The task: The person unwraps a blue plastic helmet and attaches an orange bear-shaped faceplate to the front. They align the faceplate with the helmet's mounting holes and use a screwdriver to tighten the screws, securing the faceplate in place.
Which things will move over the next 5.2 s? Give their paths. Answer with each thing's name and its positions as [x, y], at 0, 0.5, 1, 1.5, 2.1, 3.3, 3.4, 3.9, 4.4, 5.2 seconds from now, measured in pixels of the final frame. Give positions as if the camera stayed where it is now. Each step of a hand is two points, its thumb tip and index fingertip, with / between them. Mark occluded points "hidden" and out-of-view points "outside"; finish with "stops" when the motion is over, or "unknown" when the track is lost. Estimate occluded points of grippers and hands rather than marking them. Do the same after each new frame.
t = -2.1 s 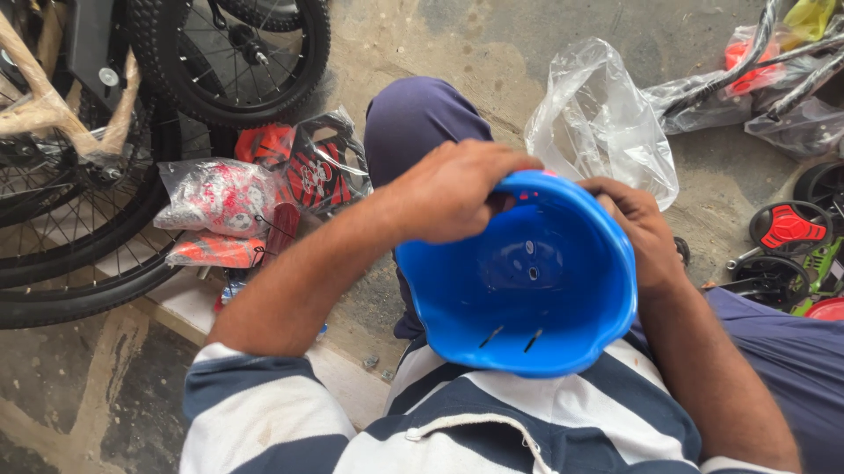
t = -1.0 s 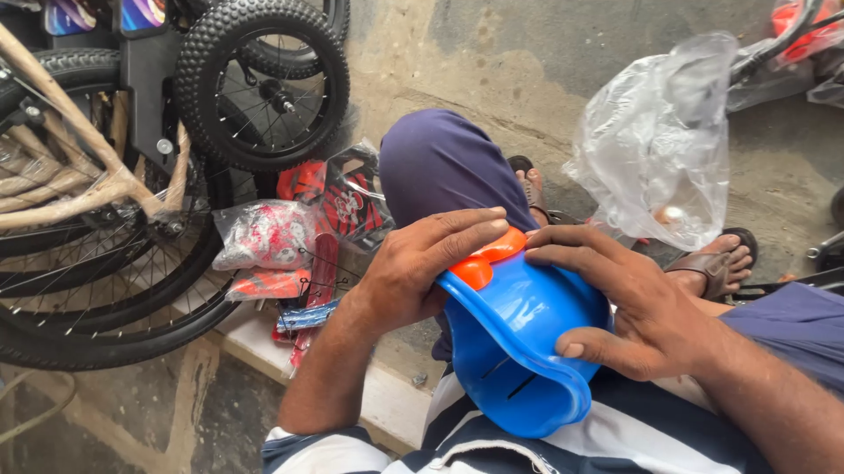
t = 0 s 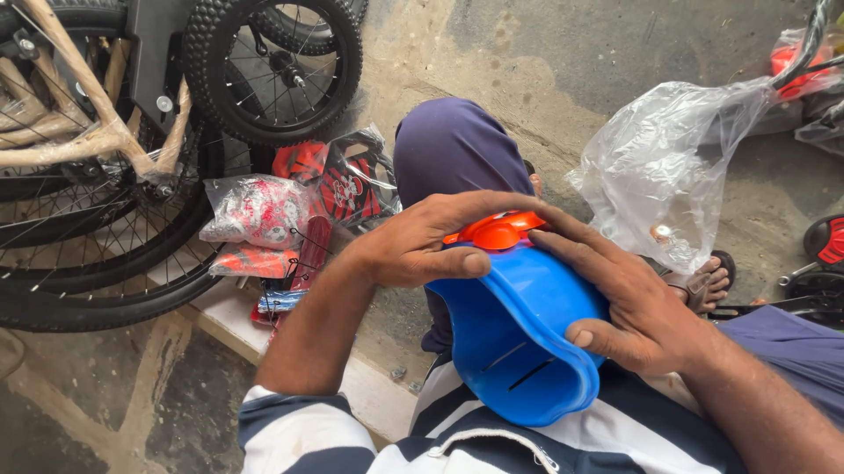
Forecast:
blue plastic helmet: [521, 329] [516, 320] [504, 320] [513, 313] [519, 309] [520, 312] [521, 313] [519, 317] [523, 319] [524, 322]
orange bear faceplate: [496, 232] [504, 210] [529, 171] [545, 172] [554, 182] stops
left hand: [488, 267]/[530, 198] [493, 242]/[525, 157] [470, 221]/[487, 167] [482, 201]/[512, 170] [480, 196]/[529, 150] [489, 190]/[523, 154] [491, 192]/[528, 154] [524, 210]/[536, 154] [522, 206]/[544, 160] [526, 198]/[537, 163]
right hand: [573, 333]/[540, 234] [537, 215]/[525, 188] [580, 155]/[576, 150] [581, 191]/[572, 157] [577, 197]/[591, 158] [540, 211]/[577, 160] [540, 210]/[580, 160] [540, 222]/[573, 165] [539, 214]/[571, 167] [536, 211]/[577, 143]

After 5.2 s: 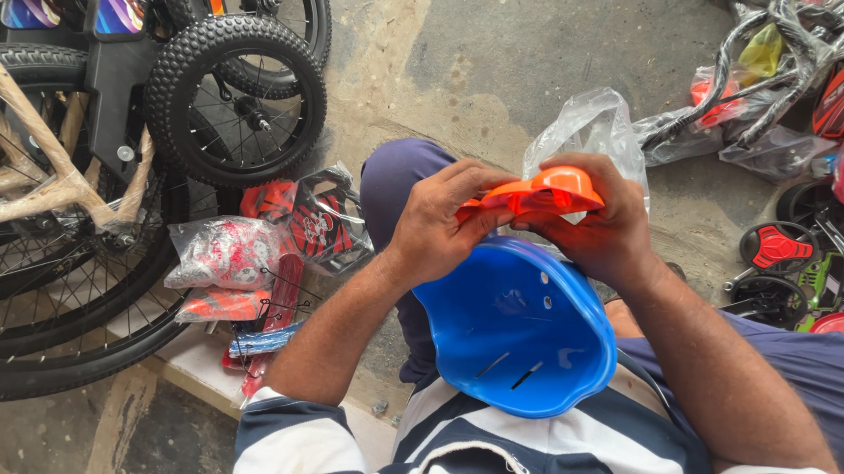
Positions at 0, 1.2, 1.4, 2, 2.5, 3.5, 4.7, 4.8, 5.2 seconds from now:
left hand: [508, 213]/[516, 181] [517, 210]/[524, 178] [517, 211]/[521, 177] [524, 206]/[519, 163] [533, 212]/[504, 152] [533, 210]/[520, 174] [533, 219]/[530, 179] stops
right hand: [517, 225]/[549, 163] [524, 216]/[541, 180] [523, 219]/[543, 181] [521, 215]/[537, 171] [545, 199]/[554, 177] [540, 220]/[548, 186] stops

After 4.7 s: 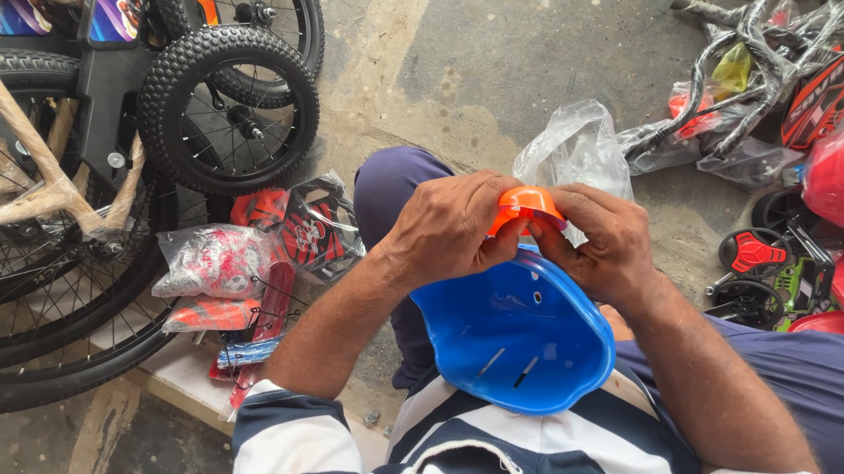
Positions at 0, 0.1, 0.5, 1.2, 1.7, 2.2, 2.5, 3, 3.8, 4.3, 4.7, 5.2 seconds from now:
blue plastic helmet: [514, 329] [514, 329] [514, 330] [517, 317] [521, 312] [534, 296] [537, 287] [536, 280] [541, 286] [545, 289] [549, 306] [587, 303]
orange bear faceplate: [525, 207] [525, 207] [530, 209] [516, 198] [536, 229] [565, 203] [568, 199] [578, 196] hidden hidden hidden [619, 210]
left hand: [522, 224]/[518, 186] [522, 223]/[518, 188] [523, 225]/[522, 190] [501, 251]/[470, 161] [485, 241]/[508, 196] [506, 224]/[527, 175] [510, 218]/[530, 173] [513, 216]/[530, 174] [524, 219]/[544, 185] [530, 222]/[546, 198] [542, 228]/[567, 204] [608, 236]/[583, 196]
right hand: [528, 225]/[532, 198] [525, 225]/[532, 197] [528, 224]/[533, 196] [548, 211]/[547, 188] [586, 223]/[543, 195] [591, 210]/[554, 205] [600, 227]/[566, 203] [589, 229]/[577, 192] [604, 233]/[571, 211] [577, 227]/[562, 201] [587, 224]/[553, 214] [650, 259]/[649, 216]

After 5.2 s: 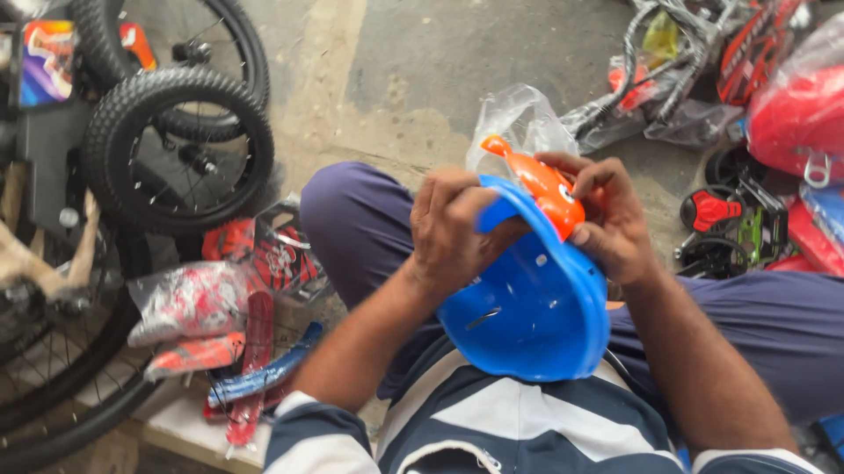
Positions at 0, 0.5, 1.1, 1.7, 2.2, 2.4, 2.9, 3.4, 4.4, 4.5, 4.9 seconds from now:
blue plastic helmet: [525, 287] [527, 211] [572, 215] [580, 198] [575, 231] [575, 225] [584, 237] [595, 247] [573, 248] stops
orange bear faceplate: [543, 191] [582, 206] [604, 266] [596, 312] [604, 337] [605, 340] [612, 355] [636, 375] [603, 354] stops
left hand: [535, 219]/[500, 184] [582, 278]/[592, 235] [566, 282]/[584, 251] [568, 315]/[592, 257] [564, 337]/[586, 288] [563, 339]/[585, 291] [568, 350]/[592, 307] [552, 350]/[592, 314] [561, 333]/[605, 299] [557, 334]/[605, 302] [565, 340]/[598, 306]
right hand: [577, 236]/[575, 192] [584, 268]/[609, 199] [622, 289]/[630, 235] [624, 336]/[629, 311] [602, 351]/[635, 310] [603, 347]/[637, 317] [595, 351]/[635, 326] [593, 357]/[642, 338] [613, 322]/[626, 311] [609, 321]/[627, 314] [604, 327]/[621, 319]

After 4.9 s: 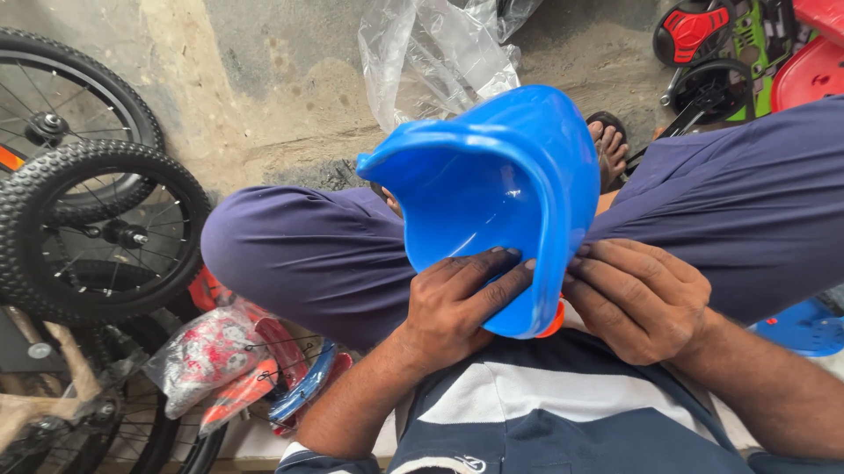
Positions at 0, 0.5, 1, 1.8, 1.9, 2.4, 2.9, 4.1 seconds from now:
blue plastic helmet: [491, 204] [488, 202] [480, 198] [477, 199] [474, 201] [486, 195] [500, 167] [488, 213]
orange bear faceplate: [555, 317] [540, 317] [537, 309] [534, 314] [532, 314] [538, 297] [507, 247] [521, 326]
left hand: [521, 305]/[534, 262] [528, 306]/[526, 272] [529, 299]/[525, 269] [527, 296]/[520, 269] [526, 292]/[517, 269] [527, 293]/[525, 267] [516, 285]/[519, 255] [523, 304]/[517, 281]
right hand: [554, 280]/[565, 268] [558, 298]/[566, 281] [565, 302]/[570, 291] [561, 295]/[565, 288] [561, 290]/[559, 278] [561, 279]/[570, 265] [543, 271]/[537, 214] [548, 303]/[557, 293]

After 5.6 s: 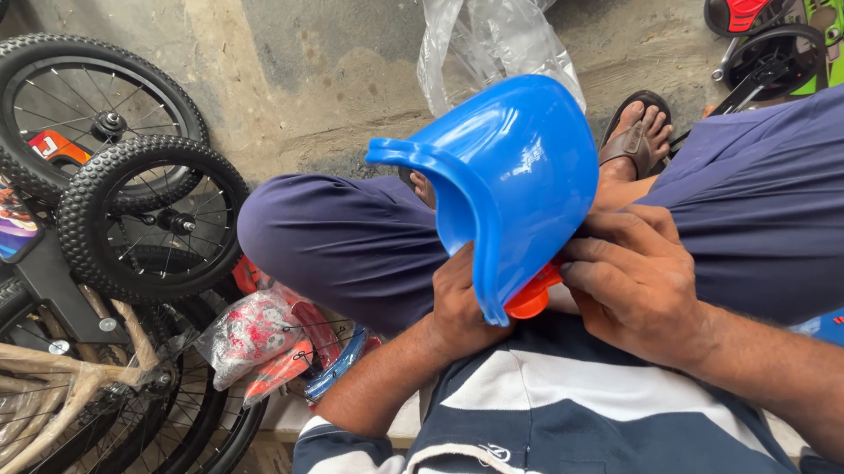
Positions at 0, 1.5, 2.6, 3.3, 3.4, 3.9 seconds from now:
blue plastic helmet: [504, 184] [516, 170] [374, 115] [394, 88] [389, 88] [380, 105]
orange bear faceplate: [534, 290] [537, 278] [461, 198] [431, 147] [427, 148] [421, 162]
red-handled screwdriver: hidden hidden hidden [537, 186] [536, 184] [609, 134]
left hand: [542, 279]/[540, 251] [536, 287]/[535, 251] [460, 199]/[440, 182] [430, 156]/[417, 135] [426, 158]/[411, 135] [417, 171]/[404, 151]
right hand: [567, 275]/[569, 273] [567, 255]/[562, 245] [525, 192]/[520, 181] [539, 208]/[543, 200] [543, 204]/[549, 200] [619, 160]/[592, 125]

